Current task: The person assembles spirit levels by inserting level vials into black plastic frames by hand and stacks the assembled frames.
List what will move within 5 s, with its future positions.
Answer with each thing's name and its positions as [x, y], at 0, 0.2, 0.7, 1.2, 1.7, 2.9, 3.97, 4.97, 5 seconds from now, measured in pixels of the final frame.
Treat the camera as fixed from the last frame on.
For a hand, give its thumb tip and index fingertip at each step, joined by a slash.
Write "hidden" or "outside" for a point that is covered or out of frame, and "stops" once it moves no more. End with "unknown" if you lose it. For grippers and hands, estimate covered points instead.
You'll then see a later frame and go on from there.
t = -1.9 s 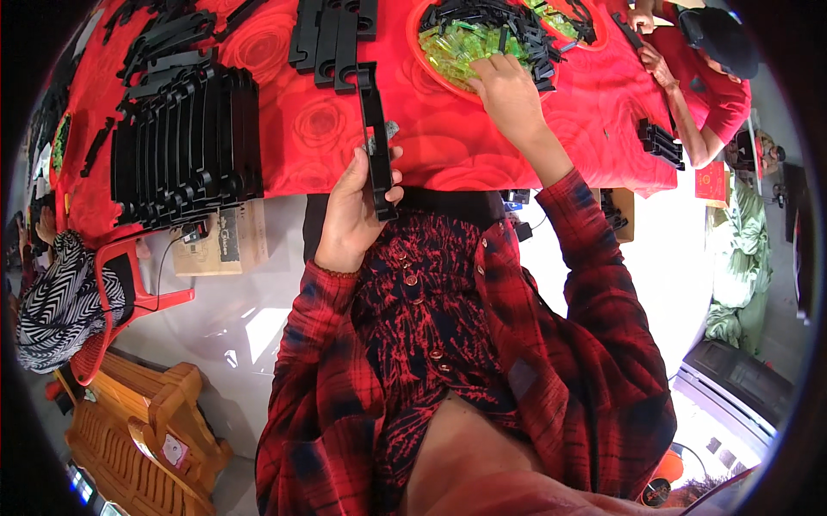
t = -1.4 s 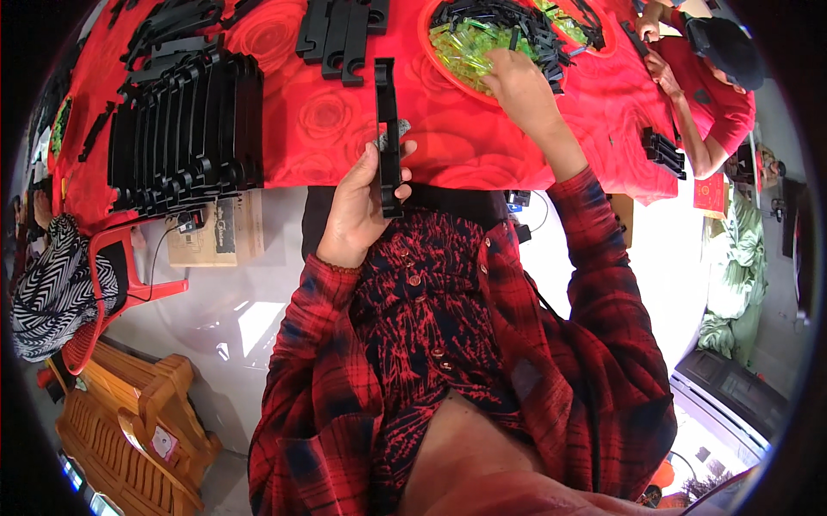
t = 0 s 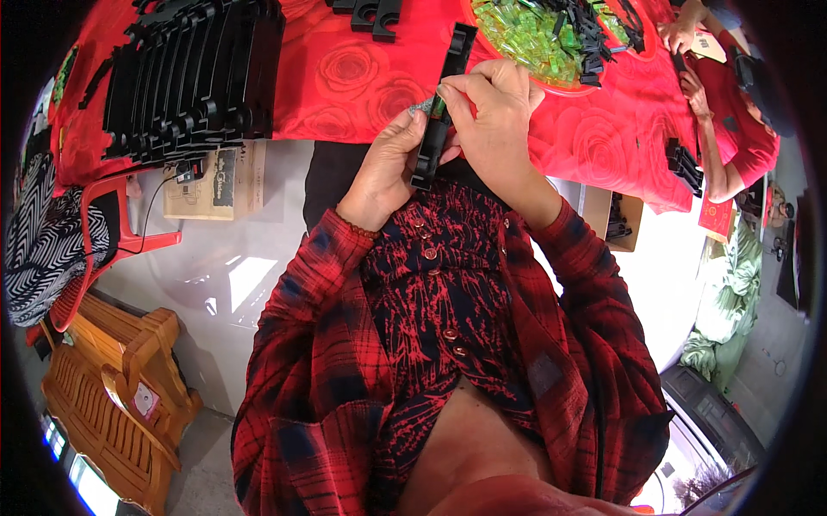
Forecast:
green level vial: [438, 108] [438, 110] [434, 103] [430, 96] hidden hidden [434, 89] [435, 97] [434, 97]
left hand: [415, 107]/[443, 104] [416, 110]/[441, 106] [418, 113]/[435, 108] [411, 109]/[427, 102] [410, 106]/[426, 97] [415, 103]/[431, 100] [410, 98]/[430, 91] [416, 99]/[435, 99] [415, 100]/[434, 100]

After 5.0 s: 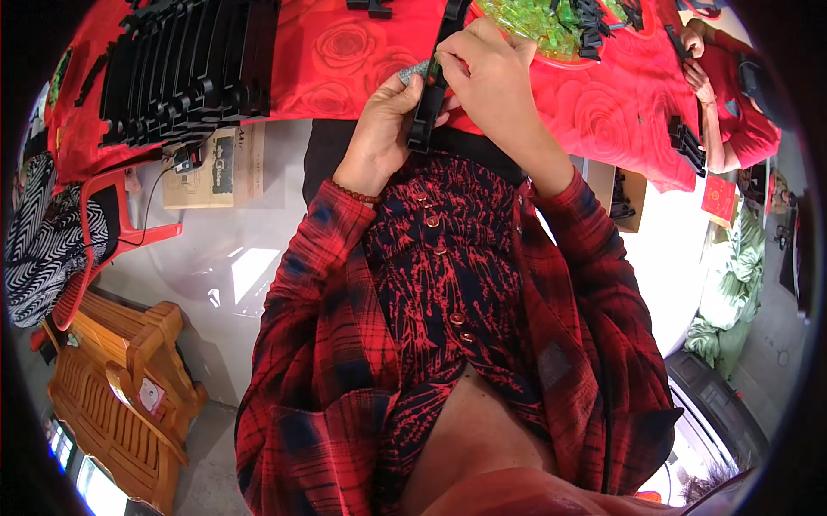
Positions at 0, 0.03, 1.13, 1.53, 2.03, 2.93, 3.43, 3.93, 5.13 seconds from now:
black plastic spirit level frame: [437, 70] [436, 70] [418, 59] [419, 62] [421, 57] [411, 52] [411, 54] [409, 54] [428, 40]
green level vial: [433, 68] [433, 68] [414, 60] [416, 65] [413, 58] [409, 48] hidden hidden hidden
left hand: [414, 72]/[433, 72] [414, 73]/[433, 73] [397, 68]/[412, 58] [400, 69]/[412, 58] [403, 69]/[413, 54] [400, 71]/[409, 54] [402, 73]/[410, 53] [398, 71]/[406, 53] [409, 49]/[426, 47]
right hand: [443, 56]/[444, 57] [442, 58]/[444, 58] [425, 47]/[424, 45] [423, 52]/[424, 53] [423, 60]/[436, 31] [411, 63]/[431, 55] [407, 56]/[429, 57] [406, 56]/[429, 52] [430, 52]/[435, 28]

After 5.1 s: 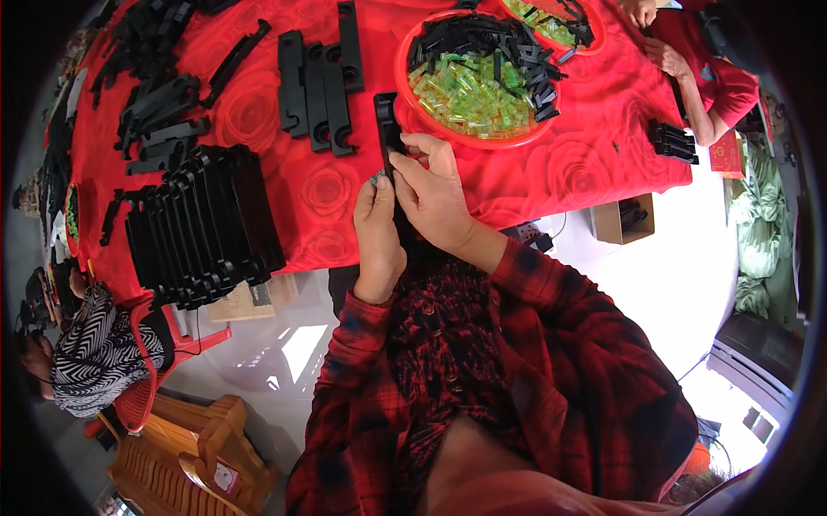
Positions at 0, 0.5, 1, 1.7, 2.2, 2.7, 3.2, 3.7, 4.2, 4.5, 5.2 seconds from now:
black plastic spirit level frame: [393, 165] [394, 160] [398, 166] [404, 171] [410, 172] [405, 175] [407, 175] [404, 172] [398, 167] [405, 163] [405, 142]
green level vial: hidden hidden hidden hidden hidden [400, 182] [401, 183] [397, 174] [394, 166] [400, 161] [400, 140]
left hand: [380, 179]/[395, 170] [376, 173]/[392, 169] [391, 179]/[393, 167] [394, 177]/[402, 170] [394, 177]/[406, 174] [383, 174]/[403, 170] [386, 177]/[405, 173] [386, 180]/[396, 172] [385, 183]/[388, 157] [387, 178]/[395, 151] [392, 159]/[398, 132]
right hand: [398, 177]/[394, 155] [400, 186]/[394, 159] [407, 177]/[398, 146] [410, 183]/[405, 152] [412, 186]/[409, 155] [409, 170]/[408, 161] [407, 167]/[410, 162] [408, 171]/[406, 152] [398, 179]/[402, 165] [404, 176]/[404, 168] [403, 149]/[409, 148]

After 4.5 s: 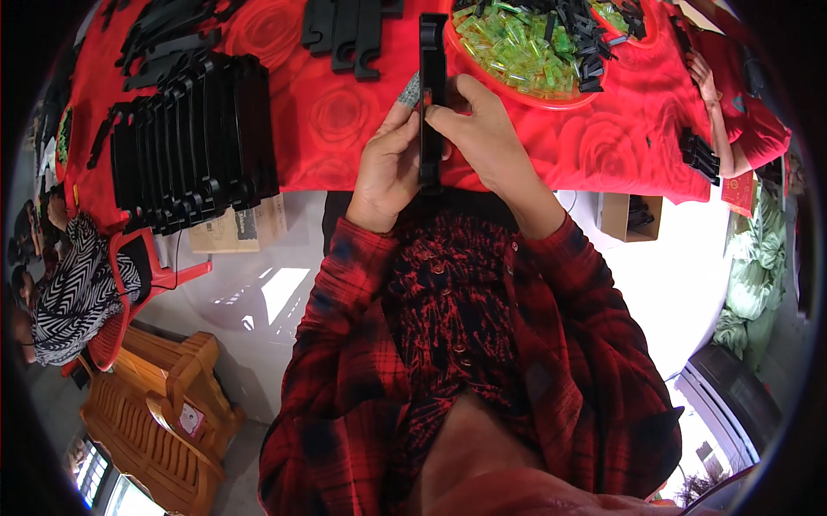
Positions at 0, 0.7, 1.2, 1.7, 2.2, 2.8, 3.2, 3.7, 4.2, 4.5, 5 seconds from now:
black plastic spirit level frame: [433, 101] [439, 77] [416, 53] [423, 64] [426, 68] [422, 73] [428, 76] [423, 73] [431, 89] [431, 64] [393, 59]
green level vial: [428, 98] [433, 75] [413, 51] [420, 63] [421, 69] [417, 73] [422, 75] [422, 71] [430, 87] [432, 59] [392, 52]
left hand: [410, 113]/[423, 87] [420, 93]/[431, 67] [393, 65]/[419, 43] [398, 78]/[420, 57] [408, 90]/[412, 58] [412, 96]/[414, 65] [414, 97]/[415, 73] [403, 81]/[419, 67] [390, 84]/[423, 74] [335, 64]/[401, 53] [339, 58]/[374, 39]
right hand: [430, 114]/[430, 106] [437, 83]/[441, 84] [444, 47]/[422, 36] [443, 59]/[424, 46] [421, 81]/[423, 52] [416, 79]/[428, 67] [420, 77]/[432, 70] [437, 59]/[431, 77] [488, 33]/[475, 27] [511, 44]/[502, 38] [449, 126]/[459, 85]

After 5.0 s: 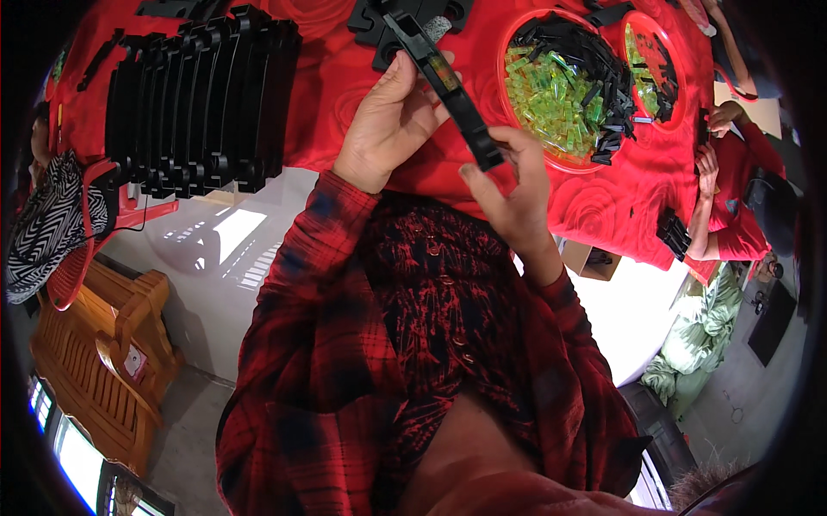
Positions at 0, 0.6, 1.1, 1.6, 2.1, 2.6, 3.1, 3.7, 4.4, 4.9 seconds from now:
black plastic spirit level frame: [443, 80] [444, 87] [446, 92] [487, 159] [471, 113] [452, 105] [450, 106] [439, 108] [442, 106] [435, 106]
green level vial: [445, 72] [447, 91] [468, 122] [489, 156] [471, 110] [458, 107] [446, 104] [434, 106] [437, 104] [430, 106]
left hand: [389, 57]/[430, 48] [405, 73]/[437, 68] [416, 82]/[443, 66] [454, 116]/[487, 130] [456, 138]/[477, 112] [429, 108]/[453, 101] [434, 115]/[452, 100] [418, 116]/[433, 106] [419, 114]/[433, 103] [418, 120]/[429, 109]
right hand: [472, 164]/[496, 130] [455, 105]/[469, 90] [452, 101]/[473, 86] [513, 151]/[497, 149] [523, 114]/[545, 96] [449, 115]/[470, 88] [448, 120]/[463, 103] [445, 120]/[457, 118] [443, 113]/[456, 110] [438, 117]/[456, 111]

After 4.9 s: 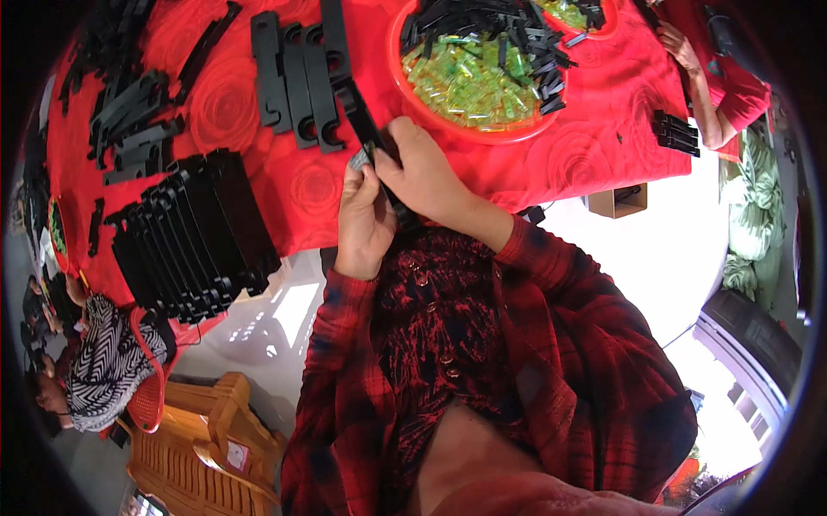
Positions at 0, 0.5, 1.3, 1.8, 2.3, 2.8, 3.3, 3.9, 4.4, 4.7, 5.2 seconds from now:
black plastic spirit level frame: [373, 147] [372, 152] [395, 174] [407, 197] [405, 204] [394, 214] [381, 222] [379, 220] [381, 220] [382, 219] [394, 212]
green level vial: [370, 150] [379, 159] [394, 174] [405, 198] [402, 205] [390, 213] [376, 222] [374, 218] [377, 220] [376, 218] [389, 210]
small black plastic strip: hidden hidden [552, 107] [552, 107] [548, 103] [450, 242] [417, 262] [417, 260] [414, 259] [419, 252] [429, 239]
left hand: [367, 166]/[371, 151] [363, 170]/[371, 156] [375, 182]/[398, 164] [389, 207]/[410, 189] [385, 212]/[410, 196] [405, 222]/[410, 199] [408, 232]/[398, 210] [401, 230]/[398, 211] [401, 229]/[399, 206] [411, 230]/[397, 204] [367, 210]/[405, 192]
right hand: [379, 156]/[393, 142] [377, 163]/[391, 146] [552, 113]/[563, 100] [544, 96]/[560, 83] [558, 93]/[556, 82] [471, 186]/[464, 173] [441, 217]/[421, 208] [439, 218]/[425, 208] [437, 213]/[423, 200] [432, 234]/[420, 217] [455, 199]/[431, 181]

